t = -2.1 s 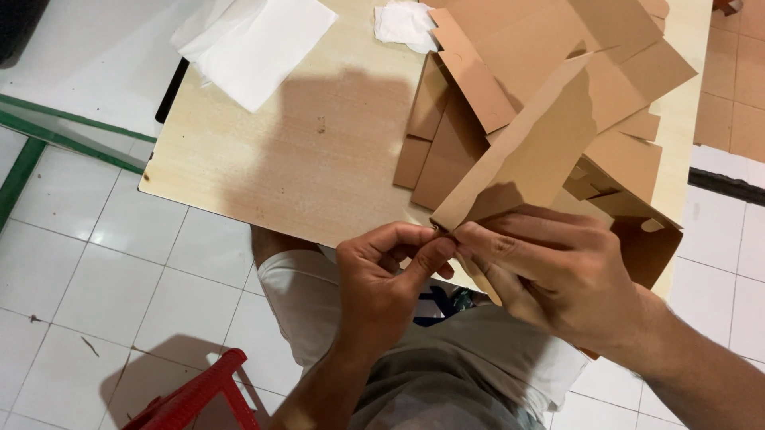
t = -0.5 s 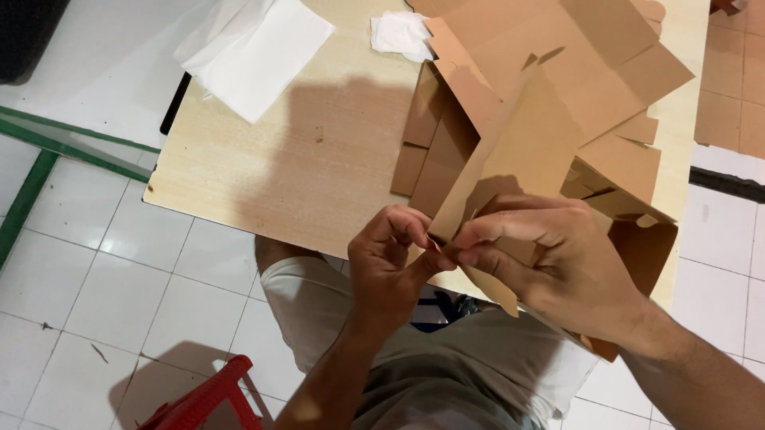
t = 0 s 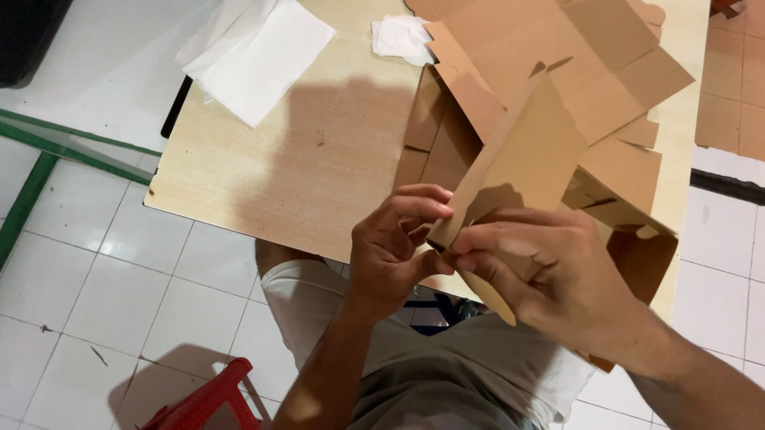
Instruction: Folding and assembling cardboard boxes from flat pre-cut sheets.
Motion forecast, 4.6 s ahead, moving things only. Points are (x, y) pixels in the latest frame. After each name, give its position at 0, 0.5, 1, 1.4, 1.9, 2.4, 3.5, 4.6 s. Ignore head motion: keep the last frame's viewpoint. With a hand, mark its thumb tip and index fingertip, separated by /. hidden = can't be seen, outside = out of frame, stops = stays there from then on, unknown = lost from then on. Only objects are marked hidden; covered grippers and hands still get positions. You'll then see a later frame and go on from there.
brown cardboard box with scalloped hinged lid: (555, 205) (557, 226) (560, 239) (564, 238) (573, 242) (577, 242) (570, 233) (483, 274)
left hand: (455, 265)/(445, 214) (459, 258)/(446, 220) (458, 268)/(440, 229) (463, 263)/(432, 231) (464, 277)/(450, 235) (461, 246)/(446, 232) (429, 213)/(420, 201) (367, 185)/(380, 154)
right hand: (456, 259)/(447, 257) (456, 263)/(443, 259) (449, 262)/(440, 254) (454, 256)/(438, 247) (478, 260)/(477, 270) (457, 273)/(474, 270) (472, 259)/(471, 278) (529, 390)/(513, 342)

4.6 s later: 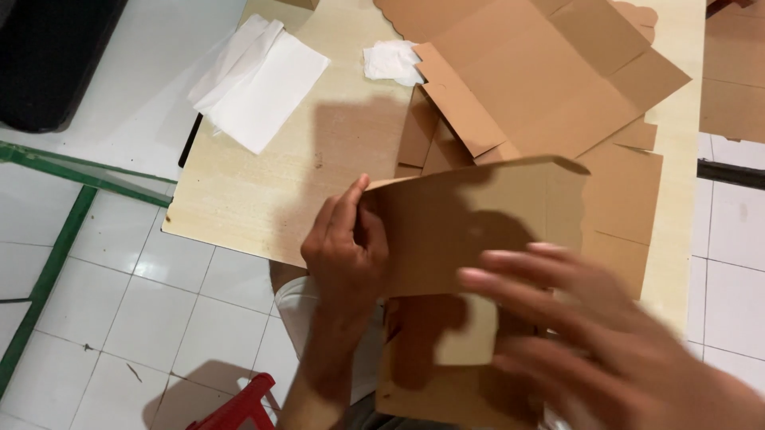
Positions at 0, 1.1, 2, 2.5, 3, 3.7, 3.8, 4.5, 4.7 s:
brown cardboard box with scalloped hinged lid: (469, 287) (397, 231) (373, 194) (371, 185) (370, 185) (365, 182) (363, 179) (350, 189) (348, 188)
left hand: (354, 205)/(364, 176) (415, 125)/(440, 135) (469, 270)/(466, 267) (470, 242)/(468, 249) (468, 232)/(467, 233) (473, 220)/(477, 218) (468, 220)/(470, 218) (447, 228)/(451, 233) (454, 223)/(452, 226)
right hand: (504, 402)/(488, 354) (537, 250)/(517, 239) (490, 266)/(490, 258) (489, 271)/(478, 262) (484, 258)/(483, 273) (482, 248)/(480, 252) (484, 244)/(484, 251) (471, 230)/(465, 238) (475, 220)/(466, 230)

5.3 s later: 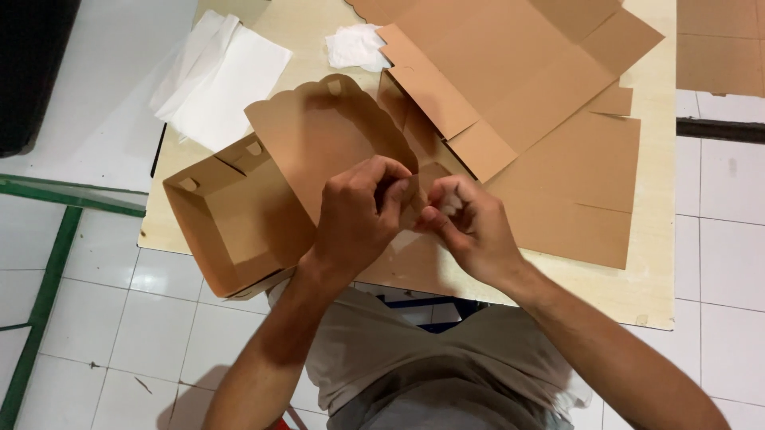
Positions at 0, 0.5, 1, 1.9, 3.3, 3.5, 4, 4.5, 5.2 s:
brown cardboard box with scalloped hinged lid: (290, 188) (278, 199) (269, 210) (268, 215) (260, 227) (259, 224) stops
left hand: (405, 180)/(407, 182) (386, 184)/(387, 184) (378, 190)/(382, 191) (377, 187)/(380, 188) (372, 201)/(379, 202) (374, 200)/(380, 203) (378, 198)/(386, 197) (377, 197)/(383, 203) (375, 196)/(383, 205)
right hand: (421, 209)/(424, 203) (406, 208)/(414, 192) (393, 212)/(402, 198) (393, 191)/(383, 196) (387, 218)/(397, 228) (391, 214)/(399, 225) (392, 207)/(396, 222) (391, 210)/(395, 223) (395, 214)/(396, 228)

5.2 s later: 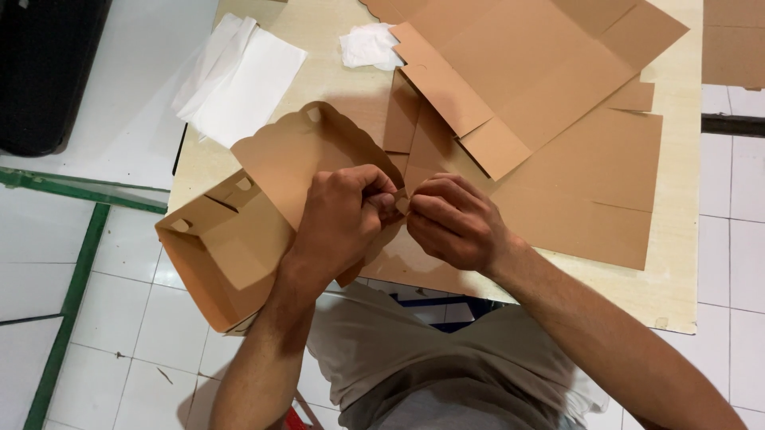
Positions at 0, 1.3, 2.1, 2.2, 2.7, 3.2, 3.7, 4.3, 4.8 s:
left hand: (390, 192)/(397, 201) (395, 208)/(400, 210) (395, 217)/(405, 222) (395, 215)/(402, 216) (396, 209)/(410, 213) (398, 216)/(410, 215) (397, 212)/(409, 207) (402, 212)/(416, 212) (401, 224)/(411, 218)
right hand: (409, 209)/(410, 224) (400, 220)/(407, 232) (408, 218)/(422, 241) (412, 214)/(418, 235) (415, 216)/(419, 236) (418, 205)/(424, 232) (418, 226)/(421, 245) (412, 214)/(430, 248) (407, 214)/(441, 233)

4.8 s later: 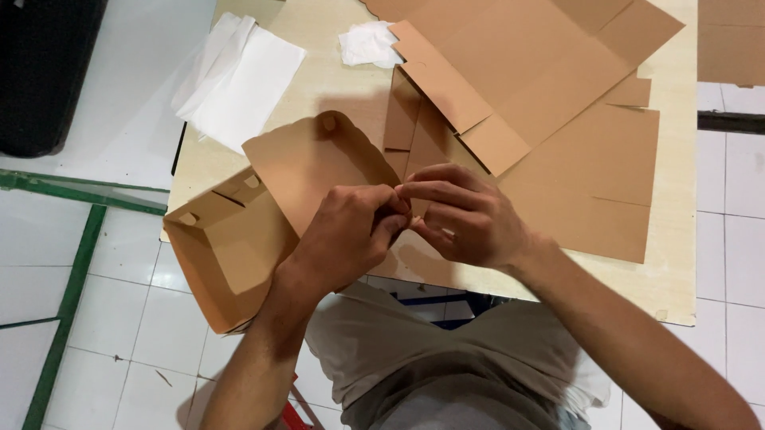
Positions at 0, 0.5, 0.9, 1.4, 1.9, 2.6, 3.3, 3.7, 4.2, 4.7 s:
brown cardboard box with scalloped hinged lid: (287, 216) (293, 188) (321, 128) (336, 106) (349, 100) (343, 104) (348, 101) stops
left hand: (401, 221)/(411, 216) (398, 233)/(401, 221) (397, 198)/(410, 191) (405, 187)/(413, 183) (415, 179)/(419, 185) (415, 187)/(412, 190) (411, 191)/(413, 193) (410, 191)/(412, 193) (418, 192)/(415, 193) (426, 189)/(418, 193)
right hand: (408, 211)/(442, 229) (403, 211)/(430, 231) (419, 191)/(434, 203) (430, 180)/(436, 196) (435, 177)/(435, 182) (422, 177)/(422, 163) (425, 176)/(418, 166) (425, 174)/(418, 160) stops

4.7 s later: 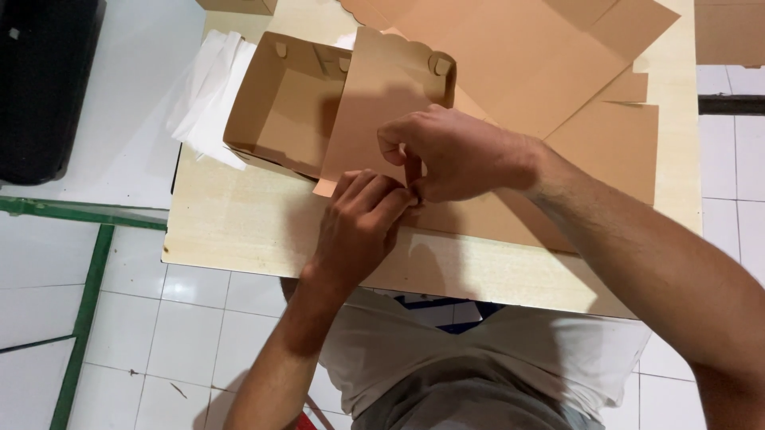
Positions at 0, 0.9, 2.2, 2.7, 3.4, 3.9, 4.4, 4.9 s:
brown cardboard box with scalloped hinged lid: (338, 115) (344, 117) (361, 95) (357, 97) (360, 106) (393, 143) stops
left hand: (418, 200)/(411, 204) (413, 196)/(411, 206) (427, 183)/(428, 188) (431, 174)/(434, 181) (447, 193)/(445, 196) (469, 245)/(463, 250) (469, 251)/(465, 253) (464, 247)/(455, 255)
right hand: (419, 186)/(407, 170) (420, 201)/(409, 179) (450, 186)/(438, 172) (447, 174)/(440, 171) (483, 144)/(477, 135) (511, 114)/(506, 114) (501, 127)/(494, 114) (506, 126)/(505, 101)

